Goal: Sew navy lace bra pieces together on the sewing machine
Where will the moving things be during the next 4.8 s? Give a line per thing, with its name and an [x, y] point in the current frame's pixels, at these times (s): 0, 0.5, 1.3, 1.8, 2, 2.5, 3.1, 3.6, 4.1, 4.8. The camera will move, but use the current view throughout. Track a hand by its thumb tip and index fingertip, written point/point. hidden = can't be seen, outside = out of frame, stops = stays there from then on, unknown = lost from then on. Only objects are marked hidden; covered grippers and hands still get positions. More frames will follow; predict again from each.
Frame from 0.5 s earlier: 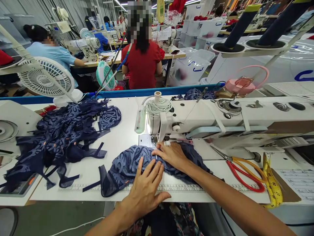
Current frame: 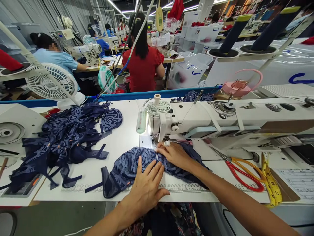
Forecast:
navy lace bra: [157, 161] [157, 159] [157, 160] [157, 160] [157, 160] [155, 159] [157, 159] [150, 163] [142, 172] [71, 136]
left hand: [170, 191]/[166, 167] [154, 153]/[154, 149] [155, 153]/[156, 155] [155, 152]/[155, 156] [155, 152]/[154, 157] [148, 150]/[150, 150] [153, 163]/[158, 160] [145, 153]/[148, 156] [142, 175]/[143, 167] [89, 141]/[95, 137]
right hand: [159, 149]/[159, 149] [165, 154]/[159, 150] [159, 153]/[158, 153] [160, 151]/[158, 155] [159, 152]/[159, 156] [162, 151]/[159, 150] [165, 151]/[161, 151] [160, 187]/[160, 189] [157, 166]/[150, 165] [99, 131]/[92, 134]

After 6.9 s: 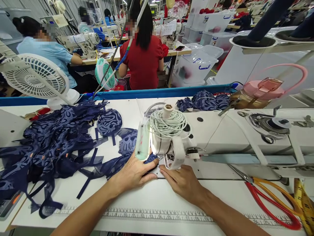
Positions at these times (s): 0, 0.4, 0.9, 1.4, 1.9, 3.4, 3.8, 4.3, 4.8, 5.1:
navy lace bra: [127, 155] [128, 157] [126, 155] [124, 152] [123, 150] [108, 179] [114, 178] [115, 179] [114, 185] outside
pink thread snips: hidden hidden hidden hidden hidden [176, 164] [170, 174] [155, 181] [198, 167] [198, 167]
left hand: [156, 175]/[157, 166] [154, 173]/[157, 166] [148, 166]/[156, 166] [146, 161]/[156, 162] [146, 158]/[155, 156] [128, 186]/[131, 188] [131, 185]/[133, 189] [133, 187]/[134, 191] [133, 199]/[139, 194] outside
right hand: [164, 170]/[160, 167] [165, 166]/[162, 168] [167, 165]/[158, 160] [167, 166]/[159, 163] [166, 166]/[164, 169] [175, 170]/[182, 172] [167, 183]/[172, 179] [148, 191]/[157, 192] [167, 185]/[167, 174] [173, 229]/[169, 232]

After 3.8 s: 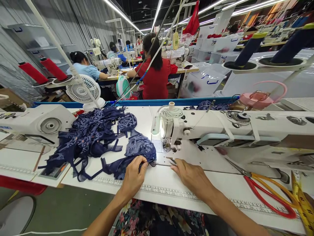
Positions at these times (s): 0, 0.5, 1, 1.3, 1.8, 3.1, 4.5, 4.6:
navy lace bra: [133, 156] [134, 156] [135, 158] [158, 186] [170, 174] [168, 183] [161, 176] [161, 170]
pink thread snips: [176, 163] [163, 165] [200, 158] stops
left hand: [146, 162]/[147, 166] [147, 163]/[148, 167] [148, 167]/[152, 167] [150, 180]/[150, 178] [172, 189]/[174, 173] [174, 203]/[176, 186] [150, 197]/[150, 181] [147, 198]/[147, 182]
right hand: [173, 165]/[177, 165] [158, 167]/[165, 171] [172, 165]/[173, 158] [175, 182]/[172, 185] [182, 178]/[173, 174] [166, 166]/[168, 164] [165, 178]/[155, 172] [181, 203]/[174, 185]

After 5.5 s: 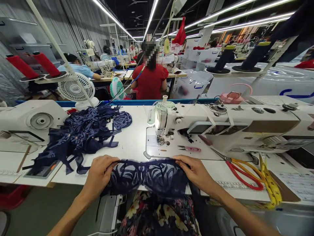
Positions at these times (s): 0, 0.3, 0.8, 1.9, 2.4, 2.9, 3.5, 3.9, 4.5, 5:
navy lace bra: [146, 176] [146, 169] [153, 169] [206, 189] outside hidden hidden hidden hidden hidden
left hand: [116, 163]/[119, 161] [116, 154]/[122, 152] [123, 152]/[126, 155] unknown
right hand: [178, 161]/[170, 159] [179, 155]/[171, 152] [183, 154]/[177, 149] outside unknown

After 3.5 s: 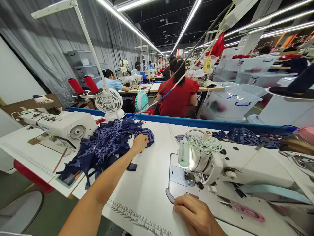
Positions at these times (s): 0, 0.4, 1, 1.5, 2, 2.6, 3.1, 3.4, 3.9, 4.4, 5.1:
navy lace cup piece: [146, 137] [143, 137] [142, 133] [143, 137] [173, 220] [165, 202] [166, 187] [164, 184] [163, 168] [165, 165] [165, 164]
left hand: [150, 138]/[148, 134] [142, 130]/[140, 127] [141, 131]/[140, 128] [139, 126]/[137, 123] [173, 229]/[179, 225] [167, 178]/[161, 178] [175, 203]/[184, 207] [175, 202]/[182, 199] [179, 181]/[185, 175] [176, 181]/[186, 182] [176, 183]/[186, 189]
right hand: [185, 208]/[177, 214] [186, 209]/[178, 214] [186, 207]/[179, 213] [187, 206]/[178, 212] [177, 200]/[171, 200] [179, 211]/[179, 210] [193, 194]/[187, 185] [198, 190]/[187, 181] [191, 199]/[185, 190] [192, 195]/[189, 190] [241, 197]/[246, 197]

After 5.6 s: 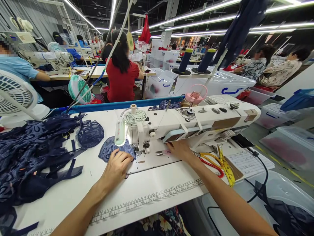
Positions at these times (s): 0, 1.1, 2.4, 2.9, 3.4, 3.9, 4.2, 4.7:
small dark fabric strip: hidden hidden [155, 220] [159, 210] [156, 214] [154, 204] [143, 193] [135, 181]
left hand: [124, 161]/[134, 161] [141, 175]/[142, 181] [153, 219]/[154, 228] outside/[157, 229] [155, 216]/[154, 222] [152, 206]/[150, 212] [143, 194]/[142, 201] [136, 180]/[136, 188]
right hand: [167, 147]/[168, 142] [192, 146]/[201, 138] [157, 227]/[153, 222] [164, 209]/[166, 215] [189, 172]/[193, 167] [184, 139]/[192, 131] [181, 144]/[191, 135] [138, 180]/[138, 183]

